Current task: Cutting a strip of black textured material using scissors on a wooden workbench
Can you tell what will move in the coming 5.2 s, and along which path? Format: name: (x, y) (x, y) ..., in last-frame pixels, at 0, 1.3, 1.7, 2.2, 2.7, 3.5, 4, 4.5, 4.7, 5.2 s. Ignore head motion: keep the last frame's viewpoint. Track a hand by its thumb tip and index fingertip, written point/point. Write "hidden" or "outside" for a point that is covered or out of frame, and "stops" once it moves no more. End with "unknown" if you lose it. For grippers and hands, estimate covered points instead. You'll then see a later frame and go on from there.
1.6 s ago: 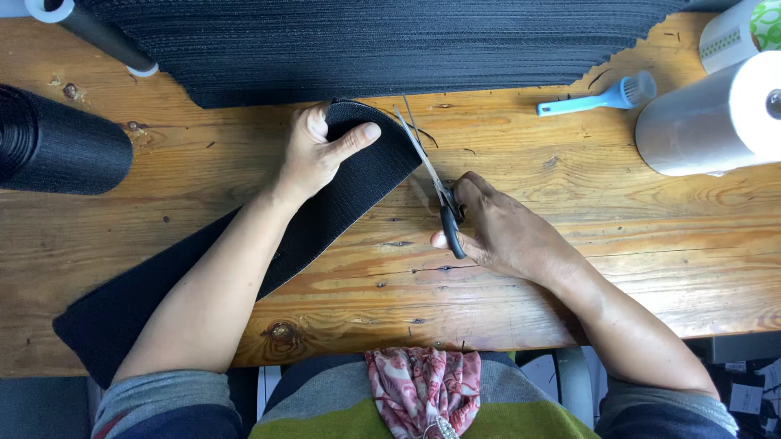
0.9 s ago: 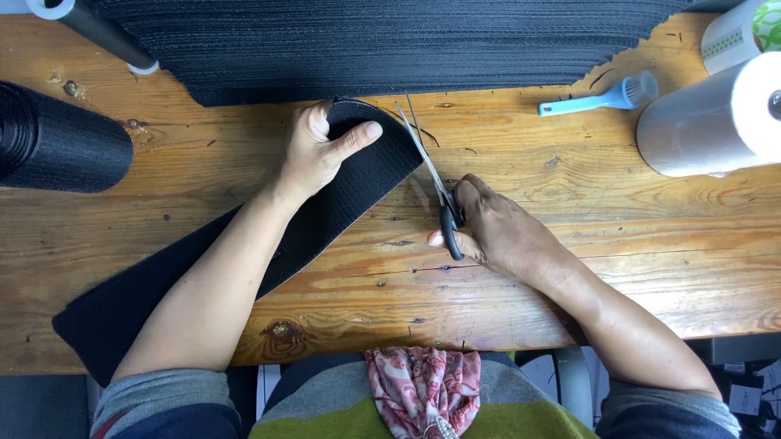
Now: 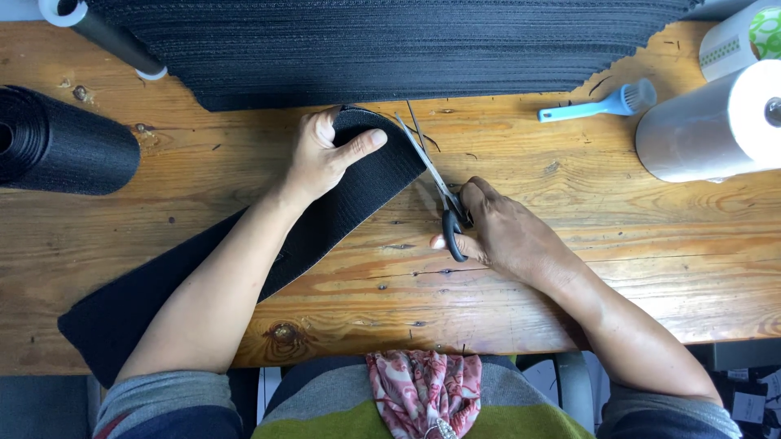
left hand: (385, 128)/(382, 129) (387, 130)/(388, 124) (390, 139)/(387, 127) (390, 131)/(390, 116) (388, 140)/(388, 120) (398, 139)/(396, 131) (392, 146)/(391, 133) (393, 144)/(393, 135) stops
right hand: (435, 243)/(466, 217) (438, 243)/(469, 221) (438, 243)/(466, 216) (447, 247)/(469, 224) (447, 254)/(473, 231) (447, 240)/(468, 226) (441, 241)/(472, 222) stops

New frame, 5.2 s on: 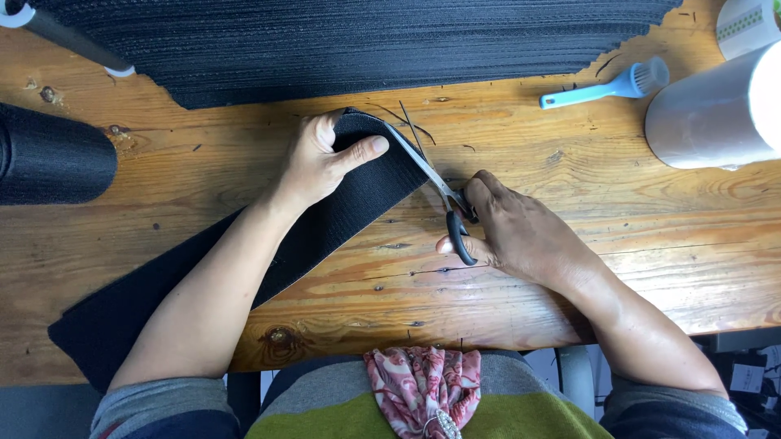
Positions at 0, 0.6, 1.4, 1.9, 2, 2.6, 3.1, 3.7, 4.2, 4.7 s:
black textured strip: (292, 250) (290, 251) (294, 251) (292, 252) (293, 253) (293, 252) (291, 257) (286, 276) (292, 282) (295, 273)
black-handled scissors: (444, 190) (444, 192) (444, 194) (443, 195) (445, 196) (449, 199) (481, 202) (520, 143) stops
left hand: (390, 139)/(388, 121) (388, 143)/(388, 124) (386, 143)/(387, 140) (382, 145)/(385, 145) (381, 146)/(384, 147) (383, 142)/(387, 144) (391, 152)/(392, 149) (375, 145)/(371, 150) (384, 156)/(382, 160) (389, 150)/(389, 158)
right hand: (437, 244)/(469, 215) (438, 246)/(471, 217) (437, 251)/(471, 220) (439, 248)/(470, 221) (440, 249)/(471, 219) (447, 242)/(469, 220) (482, 238)/(497, 218) (544, 191)/(563, 133) (418, 184)/(422, 186) (420, 181)/(426, 182)

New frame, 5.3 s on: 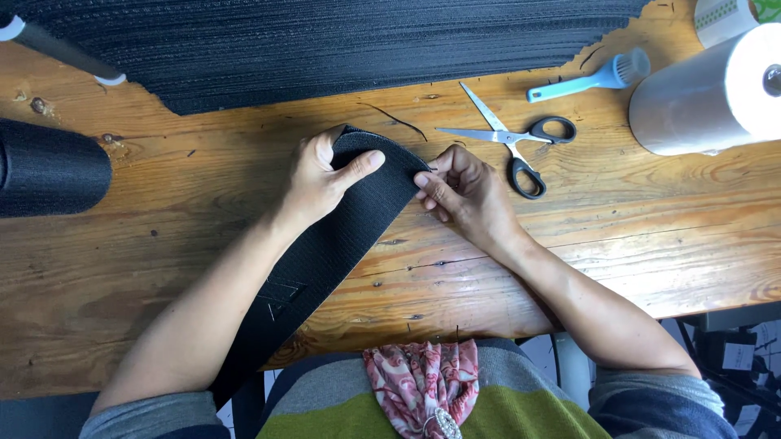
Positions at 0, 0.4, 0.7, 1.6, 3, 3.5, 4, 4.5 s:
right hand: (416, 178)/(422, 177) (416, 179)/(422, 177) (415, 175)/(421, 174) (414, 179)/(421, 175) (418, 178)/(424, 176) (421, 179)/(423, 173) (504, 149)/(507, 139) (517, 188)/(533, 155)

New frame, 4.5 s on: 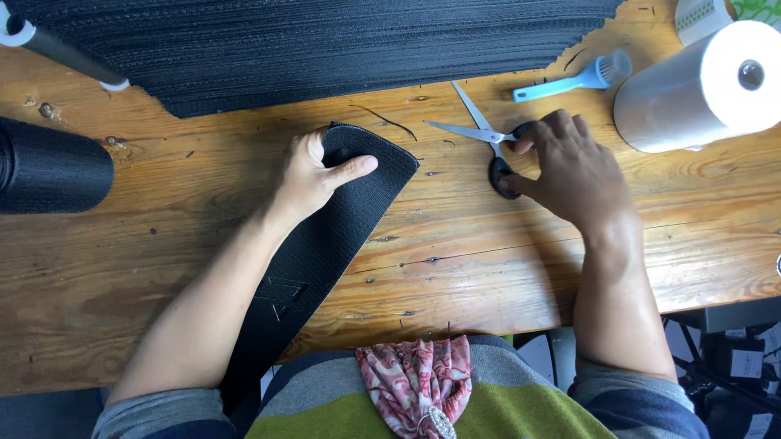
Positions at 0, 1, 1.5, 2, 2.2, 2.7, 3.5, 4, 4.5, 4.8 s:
black-handled scissors: (494, 138) (481, 134) (472, 186) (457, 192) (452, 193) (449, 186) (438, 180) stops
left hand: (376, 160)/(369, 154) (371, 159)/(363, 157) (364, 157)/(362, 144) (370, 156)/(364, 151) (368, 157)/(362, 153) (370, 157)/(367, 150) (364, 154)/(363, 146) stops
right hand: (506, 185)/(520, 153) (501, 166)/(508, 146) (484, 236)/(489, 207) (461, 226)/(480, 208) (459, 229)/(473, 209) (457, 221)/(470, 204) (445, 222)/(458, 195) (444, 221)/(455, 189) (440, 219)/(452, 182) (438, 224)/(450, 184)

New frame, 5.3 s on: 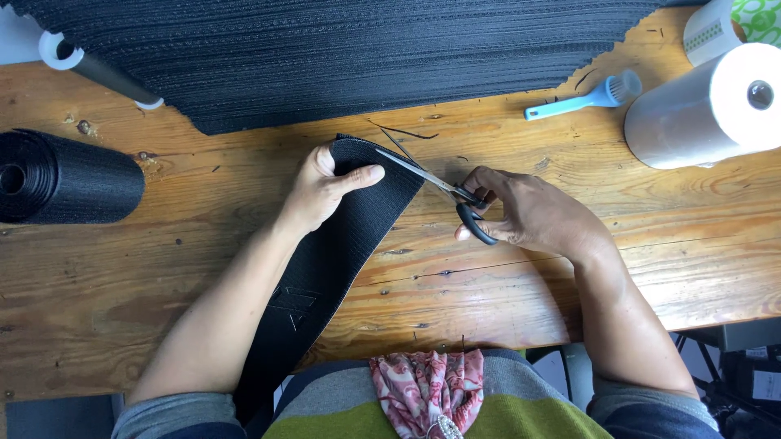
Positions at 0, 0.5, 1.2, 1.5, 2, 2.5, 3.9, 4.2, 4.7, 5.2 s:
black-handled scissors: (449, 189) (448, 185) (450, 182) (449, 184) (450, 186) (453, 183) (494, 151) stops
left hand: (378, 171)/(379, 163) (380, 169)/(379, 159) (380, 170)/(378, 161) (385, 169)/(383, 158) (379, 175)/(377, 167) (380, 173)/(376, 165) (392, 175)/(388, 164) (402, 183)/(397, 163) (378, 154)/(382, 168) (390, 155)/(369, 187)
right hand: (448, 235)/(461, 197) (455, 230)/(468, 194) (456, 229)/(467, 187) (458, 230)/(470, 191) (457, 235)/(477, 195) (466, 231)/(481, 199) (494, 169)/(493, 140) (421, 173)/(413, 190) (425, 180)/(420, 191) (429, 184)/(424, 195)

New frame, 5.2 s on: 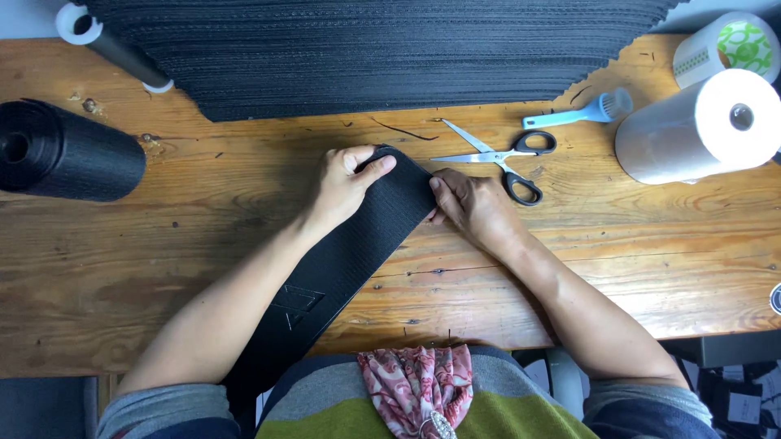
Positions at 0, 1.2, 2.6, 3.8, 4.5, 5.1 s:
black textured strip: (305, 280) (306, 281) (280, 263) (252, 243) (256, 240) (259, 240)
left hand: (395, 154)/(373, 183) (408, 159)/(413, 161) (325, 192)/(321, 174) (397, 160)/(389, 150) (411, 158)/(409, 148) (415, 159)/(413, 151)
right hand: (431, 184)/(425, 195) (426, 184)/(433, 196) (438, 164)/(452, 192) (428, 174)/(436, 198) (426, 179)/(437, 204) (431, 181)/(437, 200)

